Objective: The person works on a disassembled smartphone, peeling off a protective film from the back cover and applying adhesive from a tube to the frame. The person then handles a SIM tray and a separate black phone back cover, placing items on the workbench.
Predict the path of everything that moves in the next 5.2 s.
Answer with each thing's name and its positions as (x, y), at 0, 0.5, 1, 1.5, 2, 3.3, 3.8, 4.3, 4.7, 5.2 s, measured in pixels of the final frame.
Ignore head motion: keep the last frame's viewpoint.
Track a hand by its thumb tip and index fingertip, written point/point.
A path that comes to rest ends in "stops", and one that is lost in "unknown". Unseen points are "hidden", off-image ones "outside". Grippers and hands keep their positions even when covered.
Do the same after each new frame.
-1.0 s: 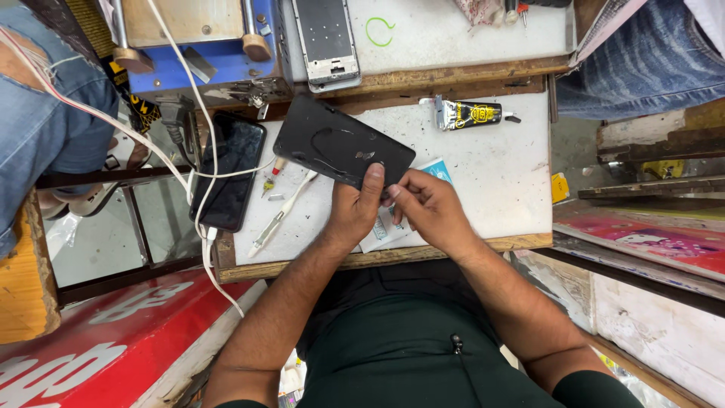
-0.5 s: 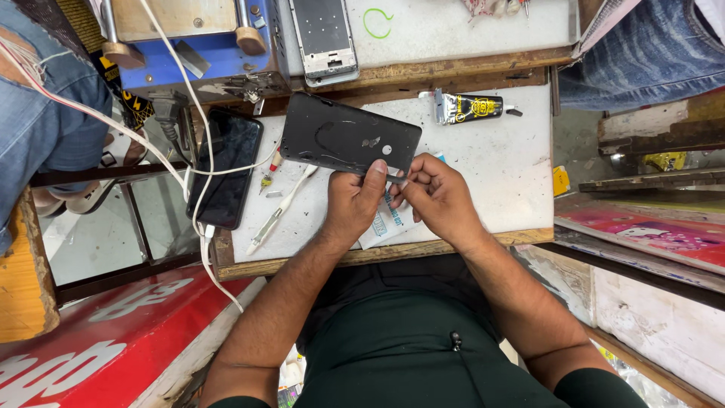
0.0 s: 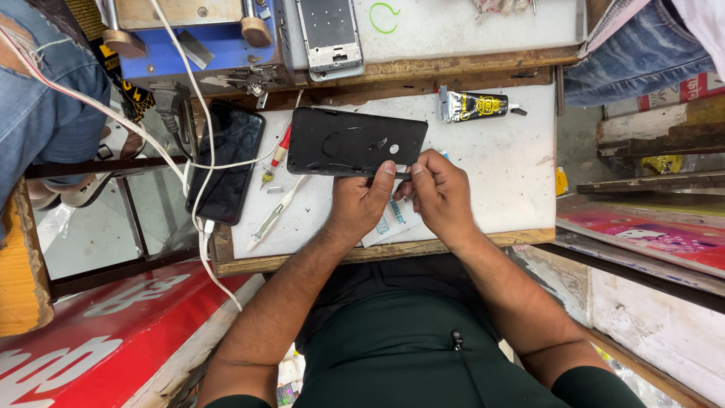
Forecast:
black phone back cover: (357, 144) (351, 137) (349, 135) (351, 138) (353, 136) (375, 140) (422, 134) (410, 139) (417, 138) (418, 134)
left hand: (390, 166)/(399, 168) (386, 163)/(395, 178) (384, 159)/(388, 173) (385, 160)/(389, 170) (387, 157)/(393, 159) (398, 169)/(398, 189) (390, 163)/(396, 143) (381, 144)/(377, 156) (385, 147)/(379, 150) (386, 149)/(385, 150)
right hand: (413, 163)/(408, 177) (411, 170)/(402, 174) (420, 183)/(416, 182) (510, 344)/(509, 344) (513, 346)/(509, 345) (424, 166)/(423, 139) (418, 141)/(410, 133) (406, 146)/(402, 142) (403, 143)/(398, 146) (407, 133)/(396, 139)

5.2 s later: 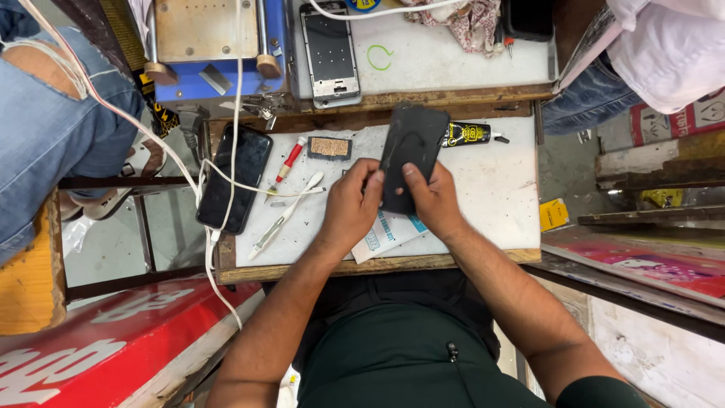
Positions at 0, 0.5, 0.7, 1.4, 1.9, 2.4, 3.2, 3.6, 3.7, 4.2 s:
black phone back cover: (411, 158) (411, 161) (412, 162) (412, 165) (413, 166) (403, 175) (415, 176) (416, 175) (412, 176) (403, 178)
left hand: (381, 171)/(381, 172) (384, 173)/(388, 162) (386, 163)/(385, 164) (388, 152)/(386, 168) (390, 159)/(388, 170) (380, 165)/(380, 161) (396, 143)/(392, 156) (396, 142)/(391, 156) (395, 135)/(389, 154) (384, 135)/(381, 147)
right hand: (400, 157)/(392, 162) (401, 160)/(392, 165) (400, 162)/(392, 168) (399, 169)/(393, 173) (403, 168)/(395, 173) (399, 171)/(392, 170) (413, 176)/(404, 173) (412, 181)/(405, 179) (410, 179)/(405, 181) (403, 169)/(395, 171)

